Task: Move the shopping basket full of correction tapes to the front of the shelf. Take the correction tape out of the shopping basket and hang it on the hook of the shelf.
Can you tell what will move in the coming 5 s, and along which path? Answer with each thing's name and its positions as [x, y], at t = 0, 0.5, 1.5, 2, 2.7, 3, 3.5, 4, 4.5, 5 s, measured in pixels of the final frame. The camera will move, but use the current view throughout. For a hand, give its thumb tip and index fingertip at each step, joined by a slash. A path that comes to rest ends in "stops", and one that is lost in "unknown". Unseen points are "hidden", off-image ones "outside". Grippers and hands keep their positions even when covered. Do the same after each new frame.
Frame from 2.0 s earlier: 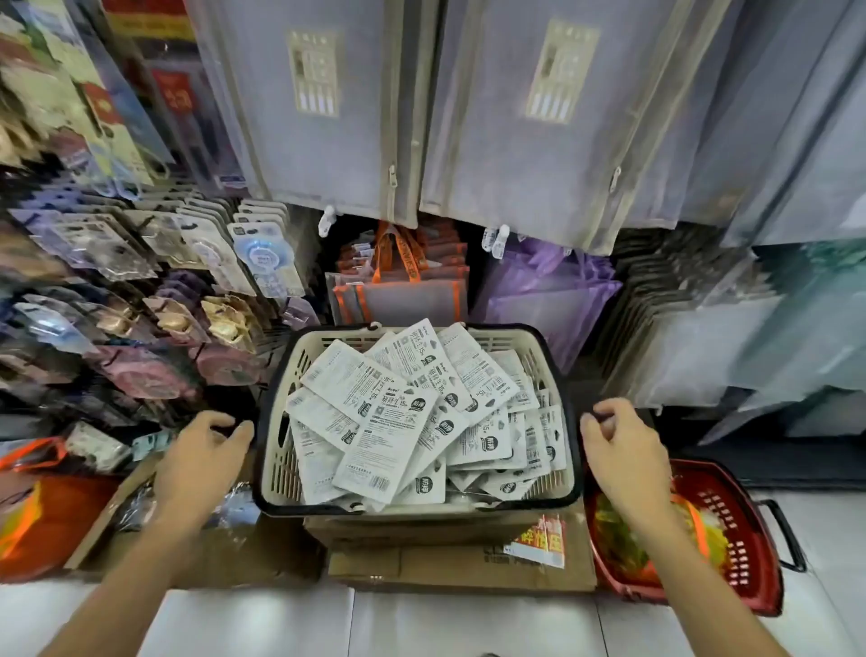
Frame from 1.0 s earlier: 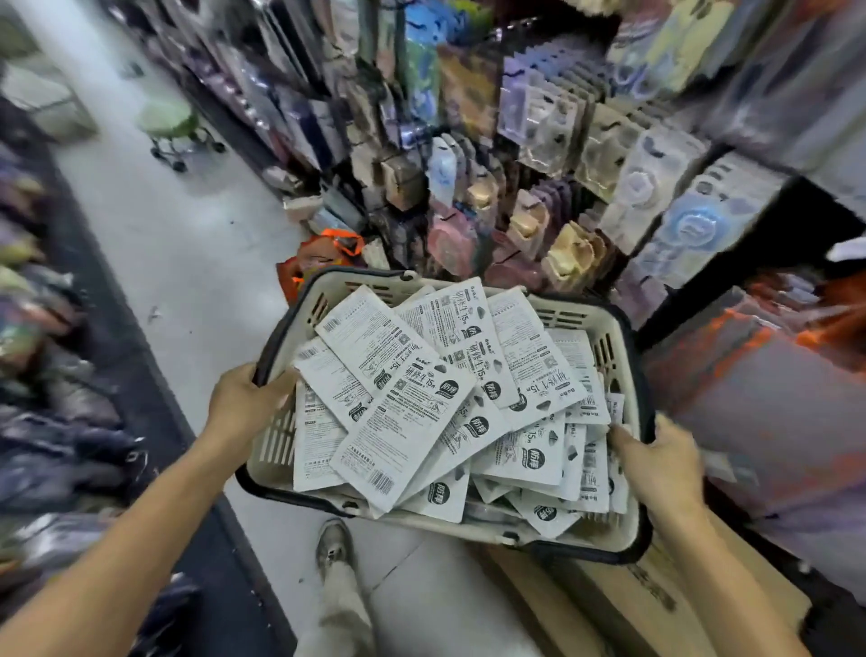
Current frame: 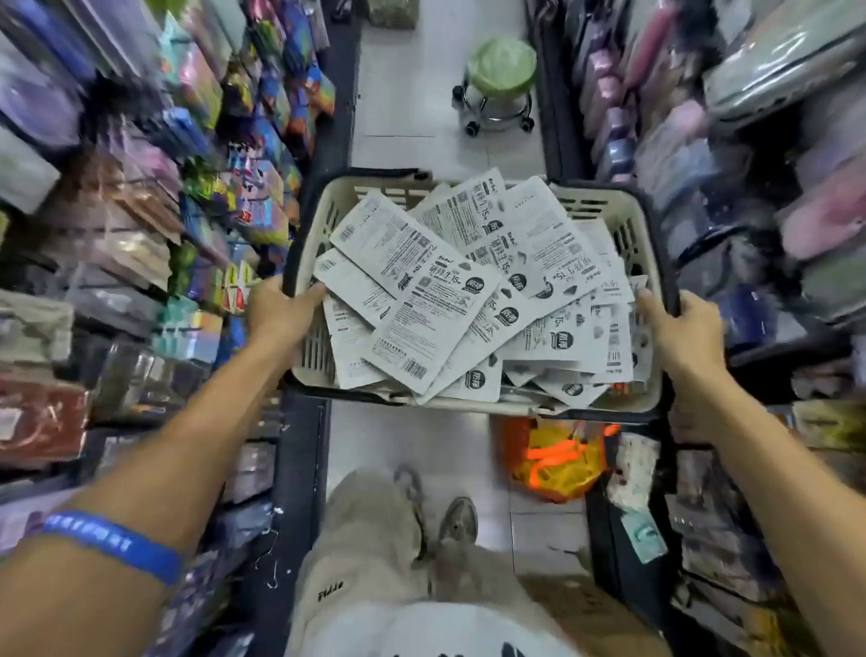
beige shopping basket of correction tapes: [479, 293] outside outside outside [390, 53] [389, 67] [393, 56] stops
white correction tape pack: [432, 320] [432, 320] [432, 320] [432, 320] [432, 320] [432, 320] [432, 320] [396, 56] [395, 33] [401, 36]
white correction tape pack: [484, 336] [484, 336] [484, 336] [484, 336] [484, 336] [484, 336] [484, 336] [421, 134] [402, 72] [380, 37]
left hand: [326, 282]/[318, 281] outside outside outside [380, 84]/[394, 102] [385, 100]/[397, 117] [403, 62]/[387, 69] [401, 65]/[371, 73] [389, 67]/[381, 67] [378, 29]/[379, 31]
right hand: [640, 291]/[646, 320] outside outside outside [382, 14]/[386, 20] [384, 28]/[389, 32] [401, 53]/[384, 57] [386, 49]/[383, 50] [386, 23]/[384, 19] [382, 27]/[378, 29]

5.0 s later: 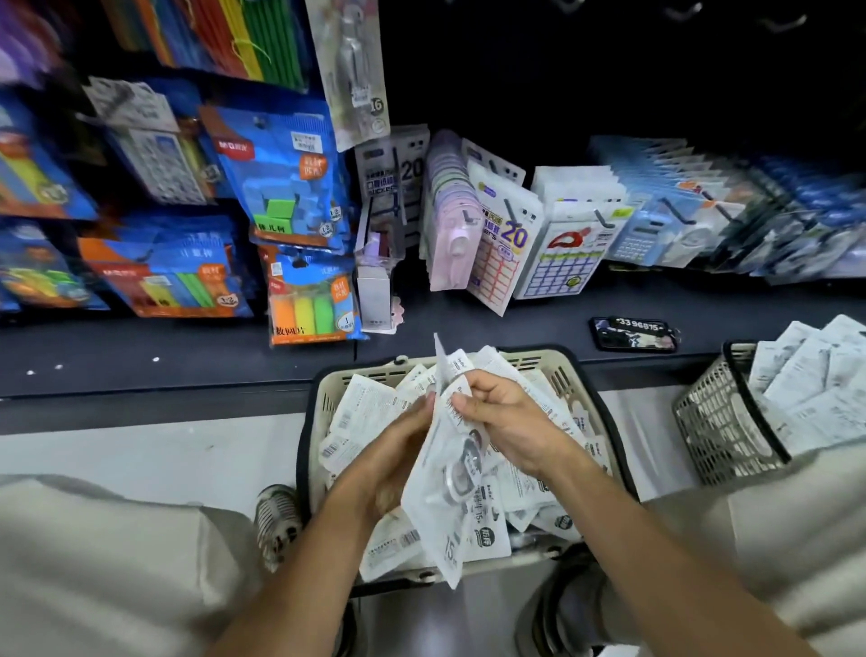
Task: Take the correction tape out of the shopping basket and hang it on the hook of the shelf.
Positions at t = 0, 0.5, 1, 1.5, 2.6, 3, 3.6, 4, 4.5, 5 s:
white correction tape pack: [451, 481] [485, 421] [344, 384] [316, 369] hidden hidden hidden hidden hidden hidden
white correction tape pack: [368, 413] [368, 413] [368, 413] [376, 460] [320, 403] [310, 381] hidden hidden hidden hidden
white correction tape pack: [340, 454] [340, 454] [340, 454] [340, 454] [340, 454] [388, 391] [374, 414] [381, 422] [384, 427] [228, 93]
white correction tape pack: hidden hidden [420, 376] [420, 376] [420, 376] [420, 376] [455, 396] [425, 383] [420, 407] [428, 22]
left hand: [447, 393]/[467, 402] [440, 428]/[426, 393] [364, 386]/[351, 363] [332, 385]/[310, 365] [348, 387]/[321, 375] [341, 383]/[314, 367] [391, 406]/[376, 387] [404, 411]/[365, 378] [404, 408]/[391, 389] [251, 71]/[232, 20]
right hand: [450, 404]/[441, 393] [471, 361]/[467, 352] [423, 389]/[436, 372] [388, 443]/[381, 434] [444, 480]/[387, 455] [435, 356]/[422, 352] [473, 385]/[488, 380] [449, 368]/[446, 347] [420, 405]/[424, 414] [475, 119]/[478, 106]

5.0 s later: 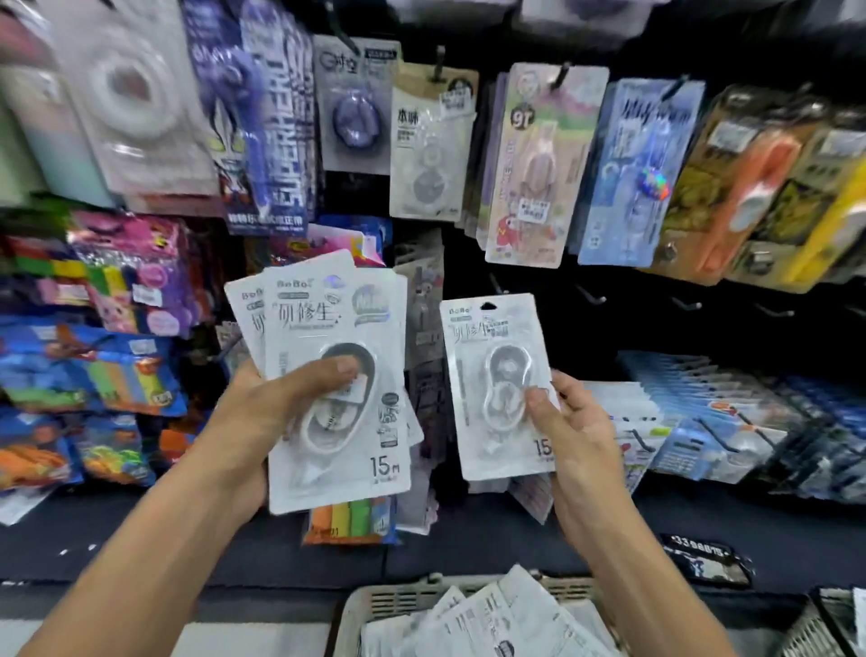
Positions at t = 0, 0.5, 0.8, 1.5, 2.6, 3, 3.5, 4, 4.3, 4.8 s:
white correction tape pack: hidden hidden hidden hidden hidden hidden [400, 368] [404, 365] [427, 363] [512, 366]
white correction tape pack: hidden hidden hidden hidden hidden hidden hidden hidden [384, 361] [401, 352]
white correction tape pack: hidden hidden hidden hidden [407, 359] [425, 358] [537, 341] [510, 294] [510, 294] hidden
white correction tape pack: [337, 389] [393, 373] [396, 379] [411, 392] [510, 350] [486, 299] hidden hidden hidden hidden
white correction tape pack: [499, 386] [496, 339] [481, 298] [483, 297] [487, 265] hidden hidden hidden hidden hidden
left hand: [360, 384]/[351, 342] [406, 370]/[395, 336] [421, 396]/[399, 341] [426, 391]/[415, 348] [424, 386]/[408, 354] [447, 387]/[426, 351] [409, 372]/[388, 333] [420, 367]/[384, 329] [439, 356]/[414, 333] [393, 344]/[390, 319]
right hand: [524, 393]/[524, 374] [521, 351]/[525, 340] [499, 285]/[487, 298] [505, 287]/[489, 319] [539, 365]/[541, 376] [438, 399]/[450, 406] [553, 376]/[545, 398] [518, 393]/[533, 379] [462, 376]/[461, 385] [563, 360]/[555, 384]

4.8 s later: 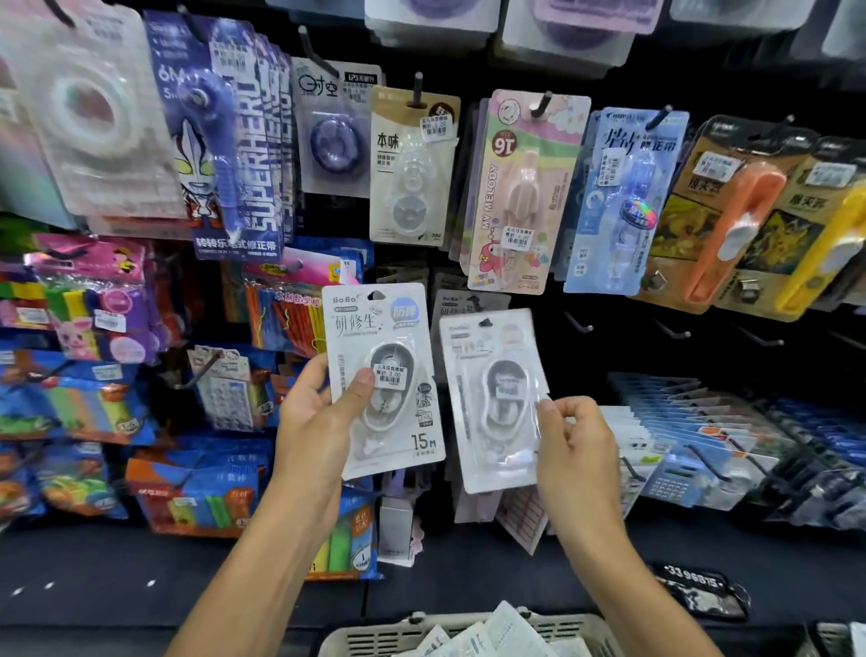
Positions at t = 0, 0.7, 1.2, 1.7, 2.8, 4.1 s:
white correction tape pack: [383, 379] [458, 389] [465, 345] stops
white correction tape pack: hidden hidden hidden hidden outside [443, 621]
left hand: [370, 377]/[367, 351] [425, 378]/[421, 342] [418, 374]/[414, 307] outside outside outside/[471, 639]
right hand: [549, 394]/[540, 420] [466, 407]/[493, 374] [483, 385]/[497, 347] outside outside [474, 622]/[485, 594]

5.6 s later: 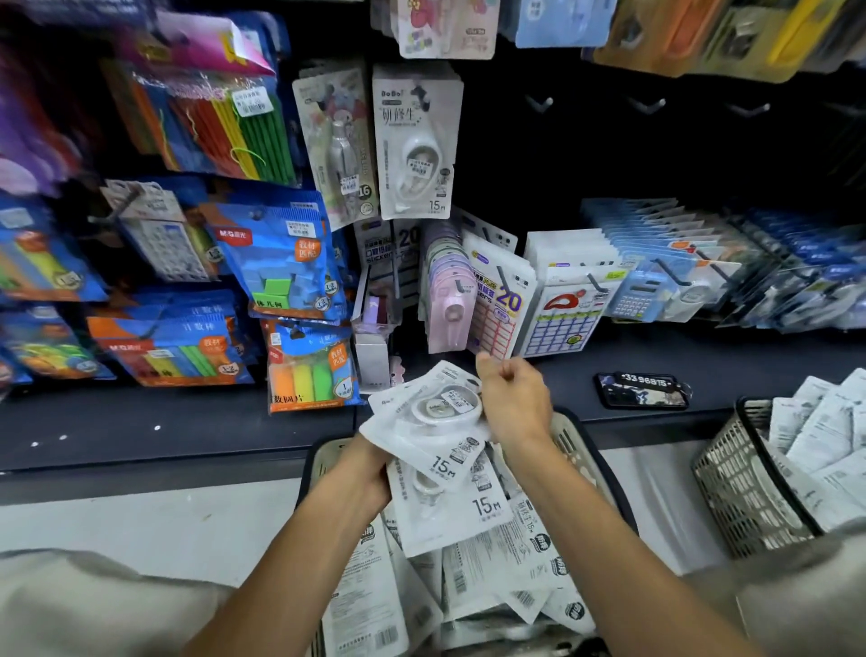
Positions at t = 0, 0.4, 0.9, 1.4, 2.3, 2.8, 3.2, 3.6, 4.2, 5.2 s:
white correction tape pack: [430, 423] [470, 440] [451, 398] [461, 342] [446, 185] [427, 161] [417, 145] [417, 145] hidden hidden
white correction tape pack: [453, 504] [430, 481] [398, 452] [393, 403] [300, 194] [295, 187] [329, 206] [386, 162] [419, 146] hidden
white correction tape pack: hidden hidden hidden hidden hidden hidden hidden [301, 189] [310, 171] [418, 167]
white correction tape pack: hidden hidden hidden hidden hidden hidden hidden [275, 169] [235, 178] [241, 97]
left hand: [429, 411]/[444, 414] [432, 425]/[423, 415] [385, 403]/[381, 417] [408, 381]/[406, 364] [307, 169]/[300, 133] [309, 162]/[296, 137] [345, 187]/[326, 157] [345, 192]/[331, 150] [338, 183]/[301, 139] [295, 177]/[270, 117]
right hand: [479, 354]/[493, 382] [460, 448]/[484, 428] [464, 472]/[477, 388] [448, 413]/[446, 390] [482, 264]/[469, 261] [445, 243]/[444, 216] [426, 191]/[476, 159] [399, 170]/[412, 187] [435, 200]/[478, 166] [432, 232]/[441, 179]

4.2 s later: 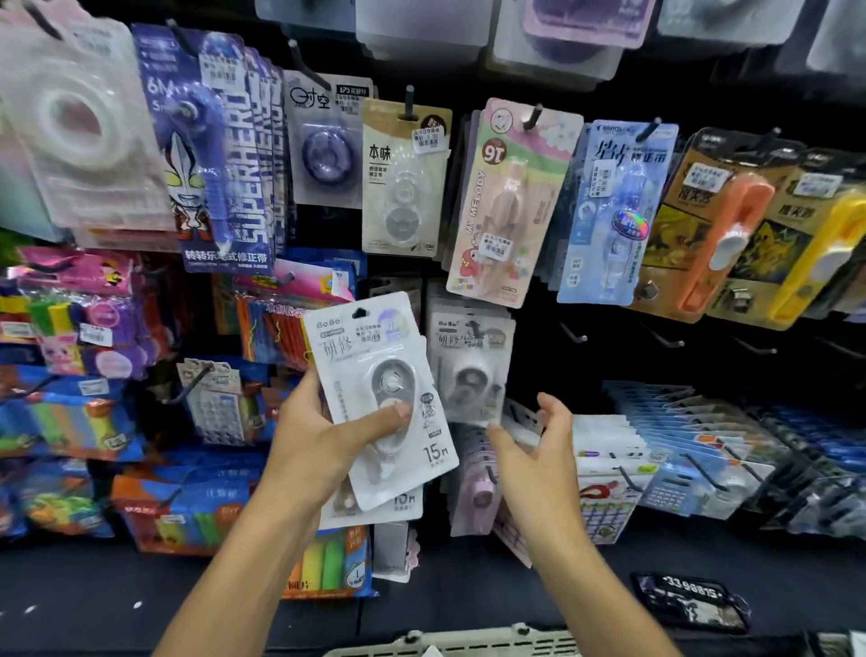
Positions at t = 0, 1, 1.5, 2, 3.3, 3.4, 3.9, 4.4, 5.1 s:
white correction tape pack: [382, 398] [468, 381] hidden hidden hidden hidden hidden hidden hidden
white correction tape pack: [368, 507] [362, 398] [474, 421] [454, 353] [455, 490] stops
left hand: [408, 416]/[375, 365] [363, 394]/[352, 347] [401, 365]/[392, 304] [401, 374]/[413, 315] outside outside outside outside outside
right hand: [483, 417]/[522, 385] [478, 442]/[487, 392] [473, 410]/[490, 365] [459, 372]/[469, 325] outside outside outside outside outside

